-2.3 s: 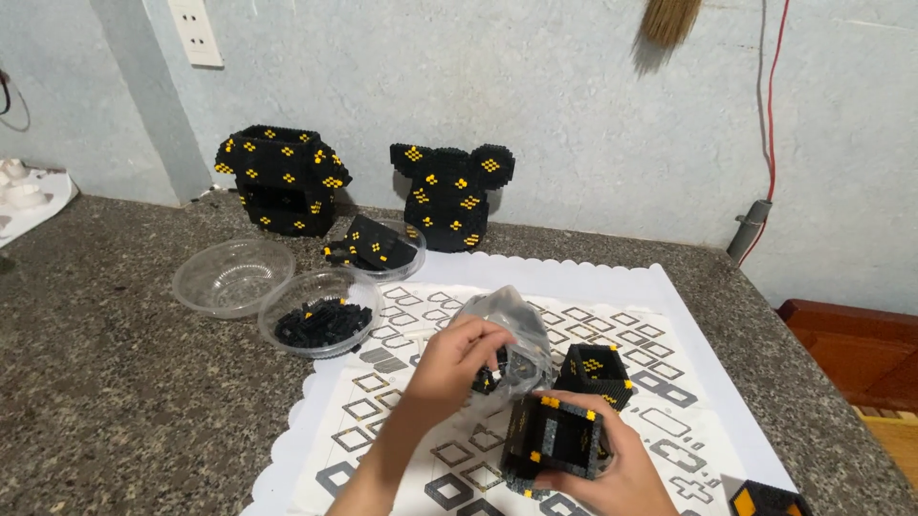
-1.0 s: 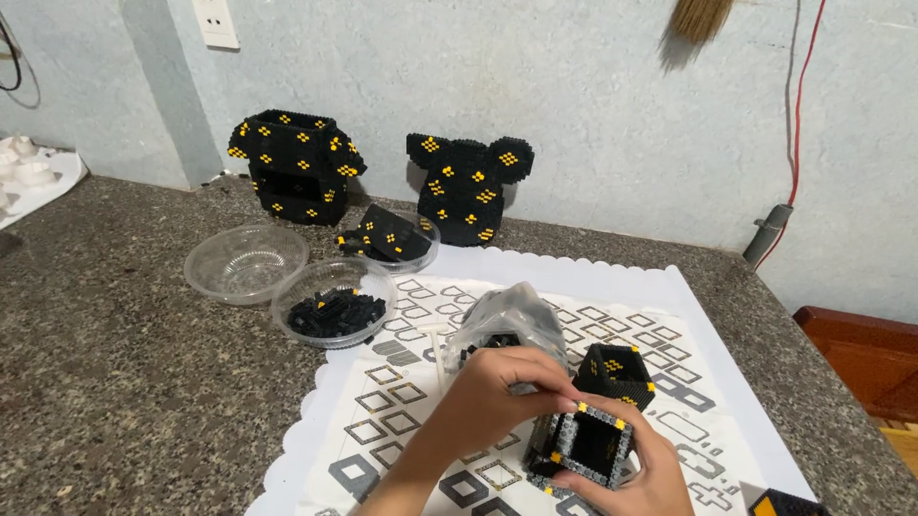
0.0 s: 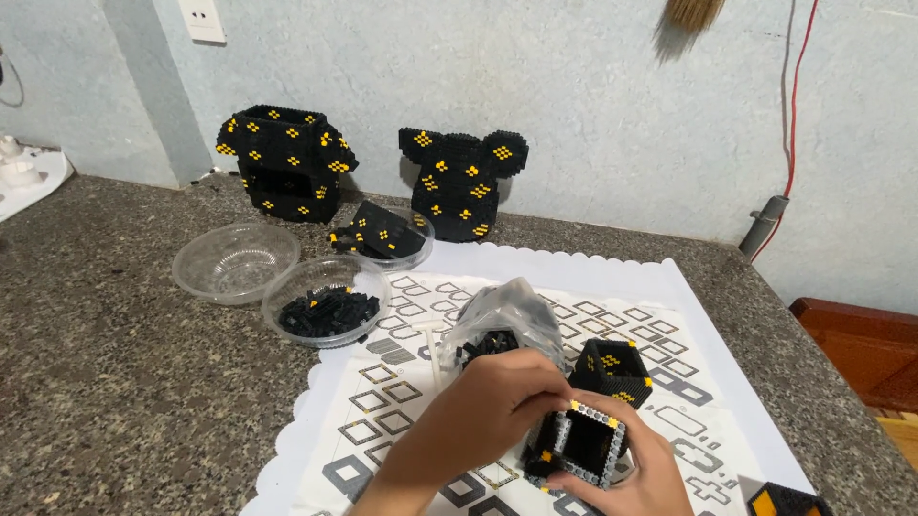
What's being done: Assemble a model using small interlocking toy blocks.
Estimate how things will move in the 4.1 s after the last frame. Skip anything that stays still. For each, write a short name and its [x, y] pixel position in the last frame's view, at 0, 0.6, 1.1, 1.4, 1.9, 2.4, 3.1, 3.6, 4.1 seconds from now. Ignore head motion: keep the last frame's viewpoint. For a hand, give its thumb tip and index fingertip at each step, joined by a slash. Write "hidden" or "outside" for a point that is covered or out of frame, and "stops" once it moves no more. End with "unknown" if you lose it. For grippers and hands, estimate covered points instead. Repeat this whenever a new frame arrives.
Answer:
tall black and yellow hollow block section: [577, 446] [575, 447] [575, 445] [575, 443] [574, 448] [576, 471] [577, 483] [571, 477] [568, 474]
small white plastic hammer: [435, 351] [435, 351] [435, 351] [464, 358] [519, 371] [583, 386] [587, 404] [577, 401] [579, 413]
left hand: [563, 396]/[562, 401] [558, 401]/[562, 405] [561, 407]/[559, 398] [434, 330]/[436, 307] [422, 357]/[428, 327] [567, 383]/[563, 397] [567, 395]/[535, 437] [566, 387]/[547, 441] [571, 405]/[574, 392]
right hand: [544, 473]/[572, 391] [542, 480]/[568, 391] [546, 485]/[568, 395] [553, 474]/[569, 402] [551, 471]/[570, 395] [558, 482]/[566, 404] [560, 491]/[563, 419] [563, 493]/[557, 414] [565, 489]/[560, 408]

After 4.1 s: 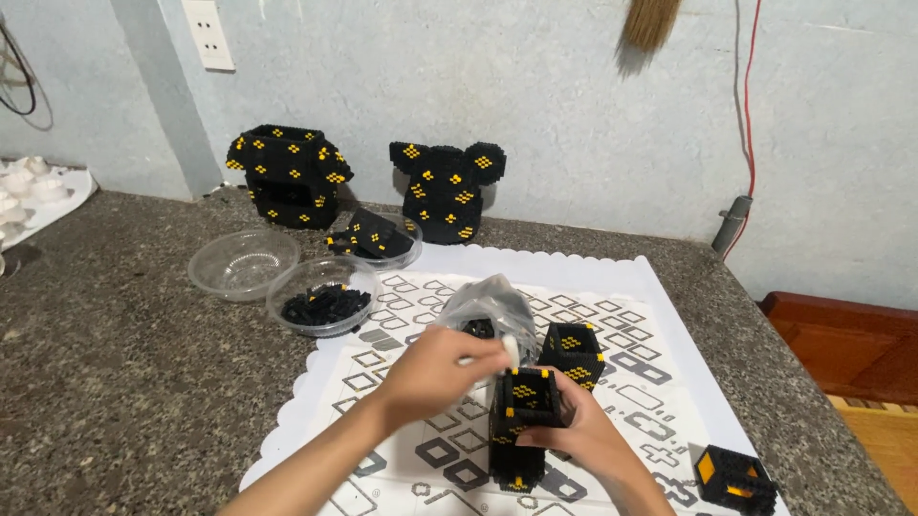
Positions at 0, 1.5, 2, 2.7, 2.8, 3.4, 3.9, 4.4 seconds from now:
small white plastic hammer: [503, 353] [495, 312] [515, 359] [502, 338] [500, 300] [430, 300] hidden hidden
left hand: [509, 357]/[517, 351] [497, 315]/[510, 318] [520, 356]/[494, 398] [504, 331]/[502, 371] [504, 309]/[525, 309] [436, 310]/[433, 296] [435, 325]/[428, 304] [460, 307]/[469, 298]

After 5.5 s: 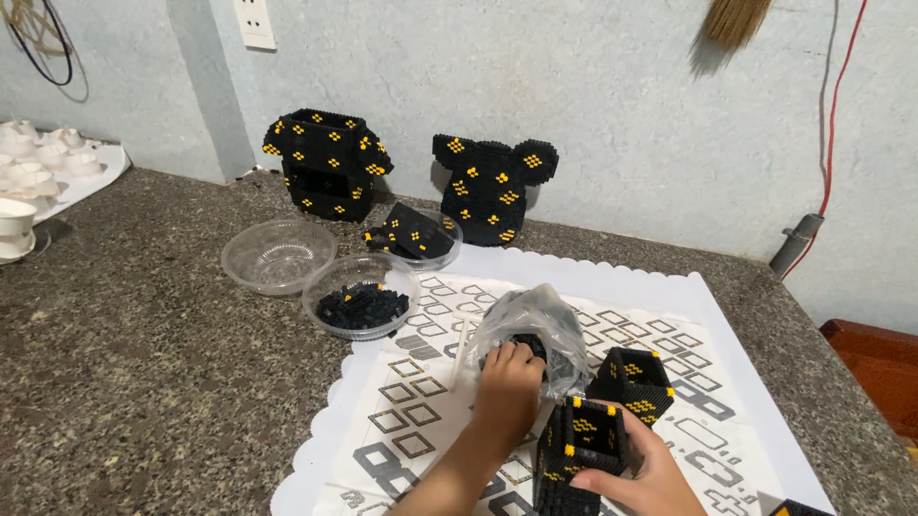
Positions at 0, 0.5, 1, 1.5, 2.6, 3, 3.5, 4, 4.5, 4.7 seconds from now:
tall black and yellow hollow block section: [579, 456] [579, 456] [577, 458] [575, 457] [582, 448] [598, 427] [590, 418] [601, 434] [605, 442] [608, 443]
tiny yellow block: hidden hidden hidden [531, 367] hidden hidden hidden hidden [609, 380] [617, 388]
left hand: [520, 371]/[536, 368] [518, 368]/[544, 356] [523, 351]/[539, 350] [527, 367]/[539, 354] [538, 356]/[545, 355] [552, 338]/[553, 359] [587, 361]/[594, 355] [606, 386]/[614, 375] [612, 393]/[617, 371] [620, 399]/[627, 377]
right hand: [570, 471]/[579, 409] [575, 471]/[581, 405] [583, 471]/[575, 398] [582, 471]/[581, 405] [585, 467]/[593, 398] [595, 457]/[618, 386] [570, 456]/[606, 378] [621, 472]/[618, 373] [593, 494]/[610, 394] [593, 487]/[614, 389]

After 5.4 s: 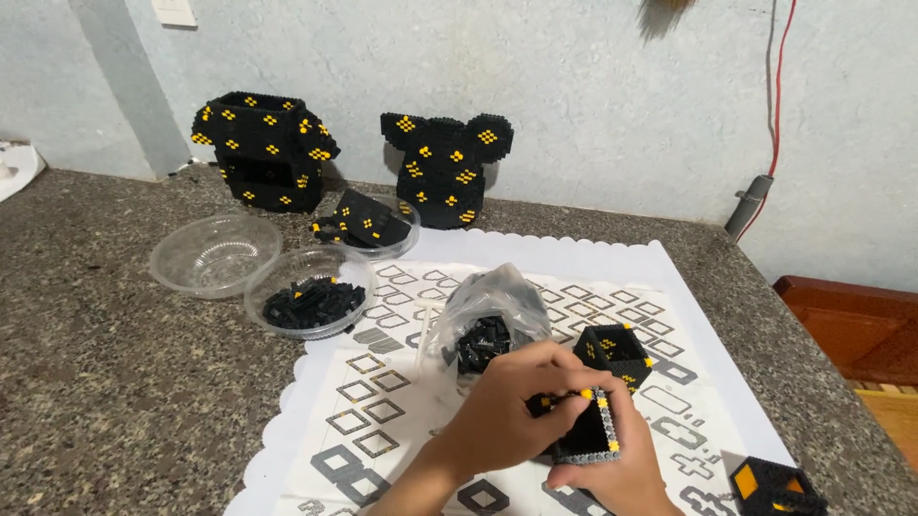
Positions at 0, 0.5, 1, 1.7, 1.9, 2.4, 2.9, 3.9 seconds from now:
left hand: [578, 394]/[610, 383] [583, 395]/[576, 401] stops
right hand: [547, 470]/[569, 379] [543, 474]/[574, 378] [539, 475]/[573, 377] stops

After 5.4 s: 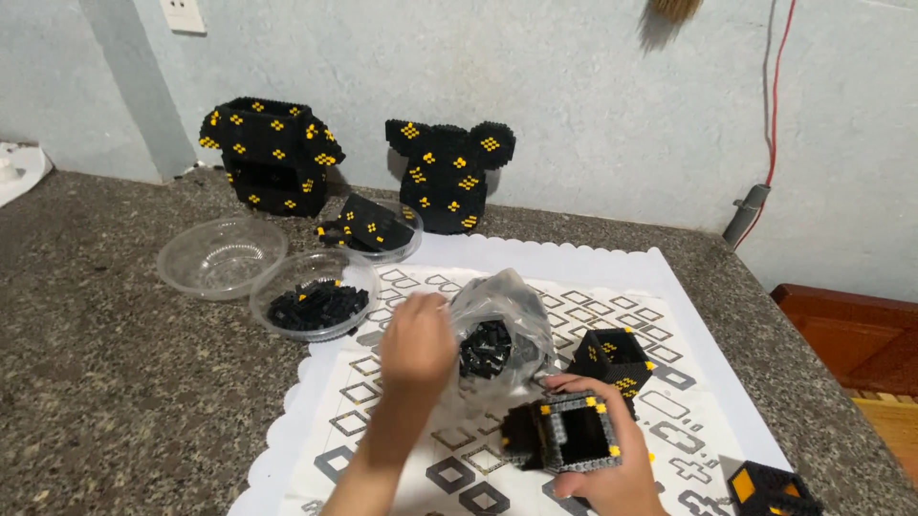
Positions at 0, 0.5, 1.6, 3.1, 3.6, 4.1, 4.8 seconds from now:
tall black and yellow hollow block section: [559, 434] [559, 427] [557, 435] [553, 456] [553, 454] [553, 457] [544, 442]
small white plastic hammer: hidden [431, 291] [589, 381] [559, 416] [576, 361] [530, 392] [509, 423]
left hand: [439, 316]/[446, 304] [415, 333]/[422, 299] [539, 404]/[548, 381] [474, 424]/[535, 389] [528, 359]/[556, 336] [467, 398]/[505, 401] [500, 427]/[505, 437]
right hand: [560, 479]/[564, 386] [530, 464]/[566, 381] [537, 461]/[549, 379] [540, 460]/[555, 378] [547, 452]/[542, 384] [541, 444]/[541, 390] [519, 463]/[534, 385]

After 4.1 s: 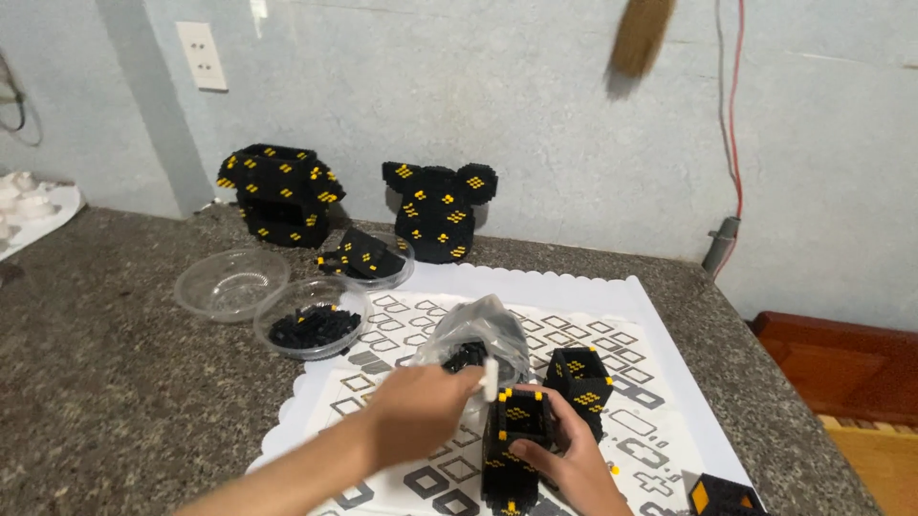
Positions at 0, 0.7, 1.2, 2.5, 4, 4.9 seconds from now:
small white plastic hammer: [485, 381] [473, 409] [485, 371] [492, 318] [496, 323] [496, 389]
left hand: [441, 395]/[476, 400] [470, 422]/[476, 432] [454, 391]/[471, 382] [485, 333]/[504, 329] [485, 340]/[509, 328] [480, 382]/[474, 432]
right hand: [503, 433]/[510, 391] [489, 456]/[507, 389] [487, 461]/[508, 396] [492, 467]/[507, 412] [496, 476]/[506, 412] [498, 476]/[508, 411]

